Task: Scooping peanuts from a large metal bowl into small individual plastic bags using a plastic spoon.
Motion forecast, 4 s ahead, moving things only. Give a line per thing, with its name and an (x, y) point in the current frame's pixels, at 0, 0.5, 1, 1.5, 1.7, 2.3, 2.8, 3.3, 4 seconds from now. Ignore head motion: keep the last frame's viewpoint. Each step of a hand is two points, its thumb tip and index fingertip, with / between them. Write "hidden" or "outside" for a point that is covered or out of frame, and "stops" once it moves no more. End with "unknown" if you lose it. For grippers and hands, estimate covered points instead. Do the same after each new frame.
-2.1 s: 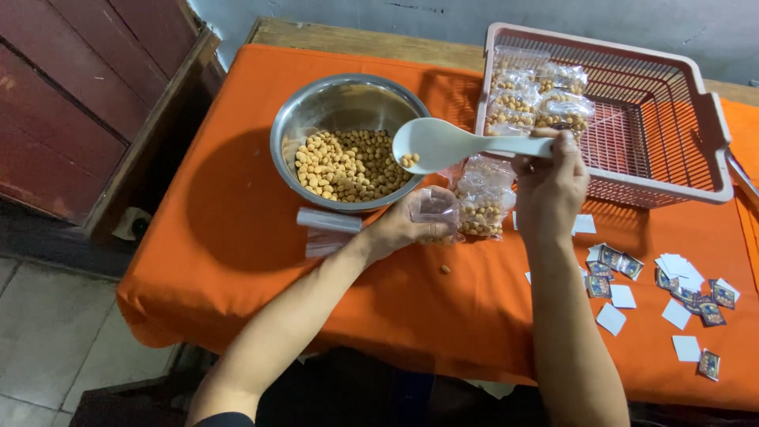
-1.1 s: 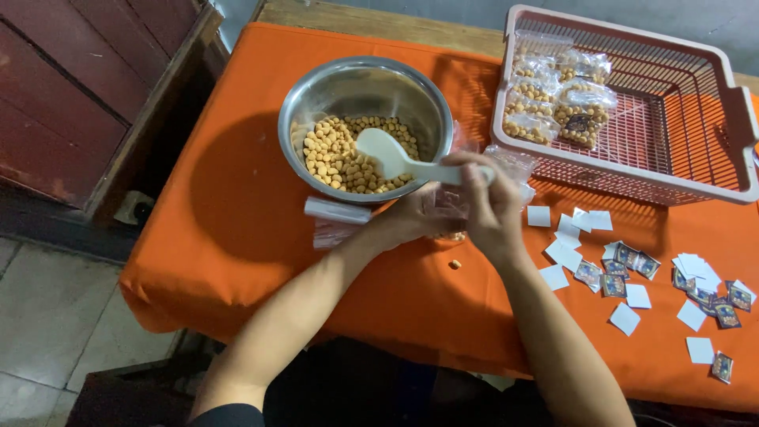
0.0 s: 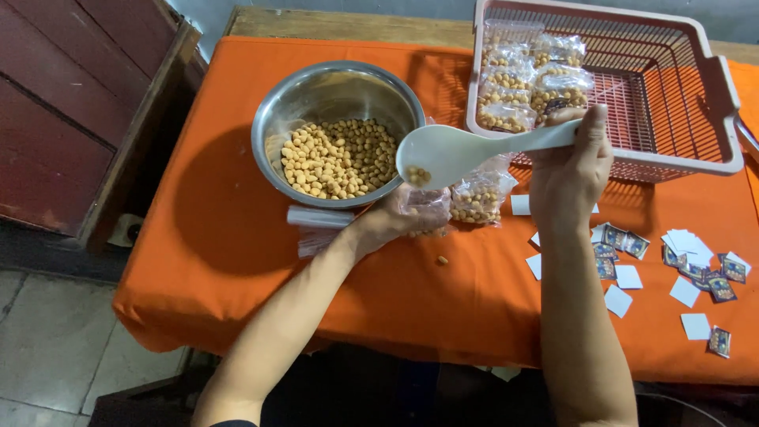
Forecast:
white plastic spoon: (480, 149) (459, 135) (409, 157) (434, 141) (462, 140) (482, 143) (402, 163) (436, 136) (479, 148)
right hand: (604, 114)/(554, 120) (547, 139)/(519, 141) (486, 144)/(455, 144) (522, 126)/(493, 130) (566, 116)/(528, 123) (595, 136)/(556, 137) (472, 152)/(449, 150) (513, 133)/(489, 128) (578, 120)/(548, 124)

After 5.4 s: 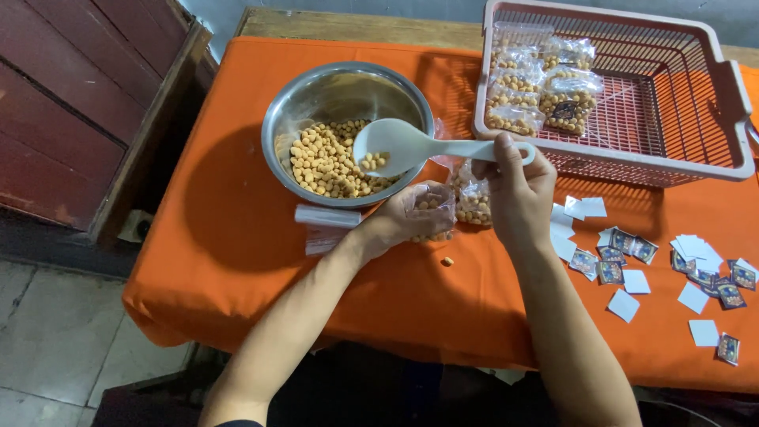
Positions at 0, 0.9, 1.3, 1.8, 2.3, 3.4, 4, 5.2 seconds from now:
white plastic spoon: (429, 147) (479, 149) (482, 149) (429, 142) (422, 147) (484, 136) (429, 148) (489, 156)
left hand: (455, 223)/(457, 194) (455, 221)/(454, 197) (451, 221)/(452, 201) (444, 250)/(444, 183) (446, 237)/(441, 201) (446, 235)/(447, 193) (451, 235)/(449, 194) (455, 231)/(446, 190)
right hand: (503, 137)/(481, 136) (573, 120)/(545, 127) (584, 141)/(546, 141) (466, 154)/(450, 134) (481, 142)/(458, 131) (575, 122)/(554, 119) (481, 157)/(467, 167) (599, 139)/(563, 136)

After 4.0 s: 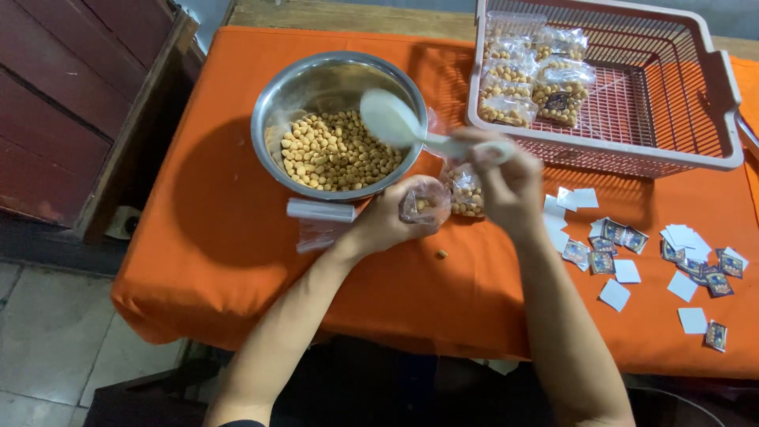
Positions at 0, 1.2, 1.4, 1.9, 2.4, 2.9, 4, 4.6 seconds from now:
white plastic spoon: (425, 139) (486, 147) (440, 126) (410, 149) (444, 129) (451, 124) (409, 146) (433, 131)
right hand: (477, 147)/(463, 158) (595, 129)/(560, 126) (504, 143)/(480, 145) (476, 138)/(453, 134) (521, 123)/(496, 117) (526, 121)/(503, 113) (448, 160)/(434, 153) (500, 131)/(477, 122)

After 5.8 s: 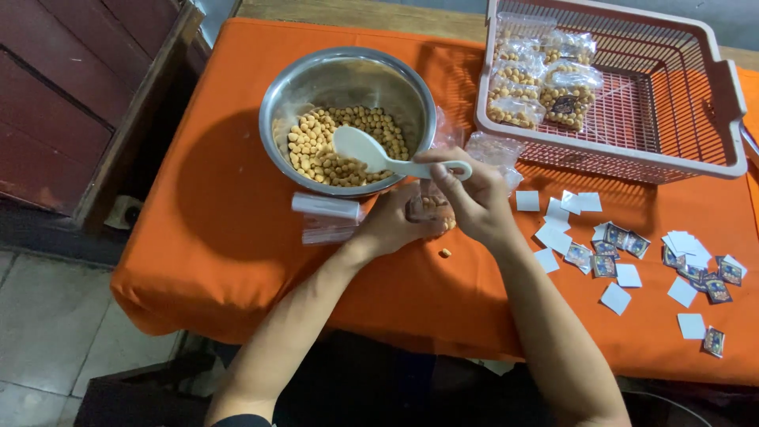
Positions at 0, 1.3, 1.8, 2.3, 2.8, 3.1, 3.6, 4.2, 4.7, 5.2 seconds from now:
white plastic spoon: (389, 164) (496, 148) (395, 163) (439, 136) (492, 148) (432, 136) (409, 151) (476, 140) (487, 138) (422, 139)
left hand: (450, 227)/(442, 203) (449, 223)/(447, 189) (451, 228)/(438, 204) (456, 230)/(449, 183) (451, 222)/(434, 180) (445, 219)/(446, 185) (452, 217)/(450, 186) (453, 228)/(445, 184) (449, 222)/(443, 191) (467, 237)/(457, 187)
right hand: (433, 166)/(417, 156) (603, 130)/(567, 134) (449, 163)/(430, 150) (513, 133)/(492, 124) (598, 127)/(560, 122) (479, 151)/(464, 146) (478, 148)/(462, 143) (563, 121)/(537, 116) (582, 137)/(553, 131) (461, 156)/(466, 122)

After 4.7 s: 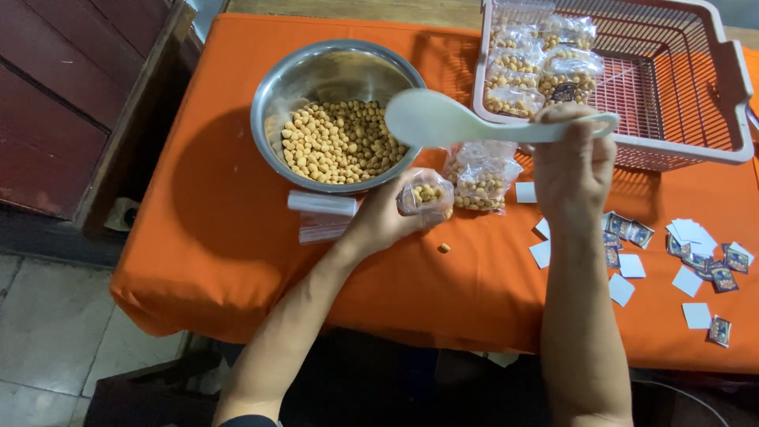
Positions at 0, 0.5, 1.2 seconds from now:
white plastic spoon: (484, 129) (417, 132) (392, 136)
small clear plastic bag of peanuts: (426, 196) (432, 203) (450, 233)
left hand: (447, 216)/(441, 185) (466, 232)/(455, 180) (470, 272)/(477, 183)
right hand: (583, 126)/(552, 120) (458, 149)/(462, 114) (455, 214)/(452, 208)

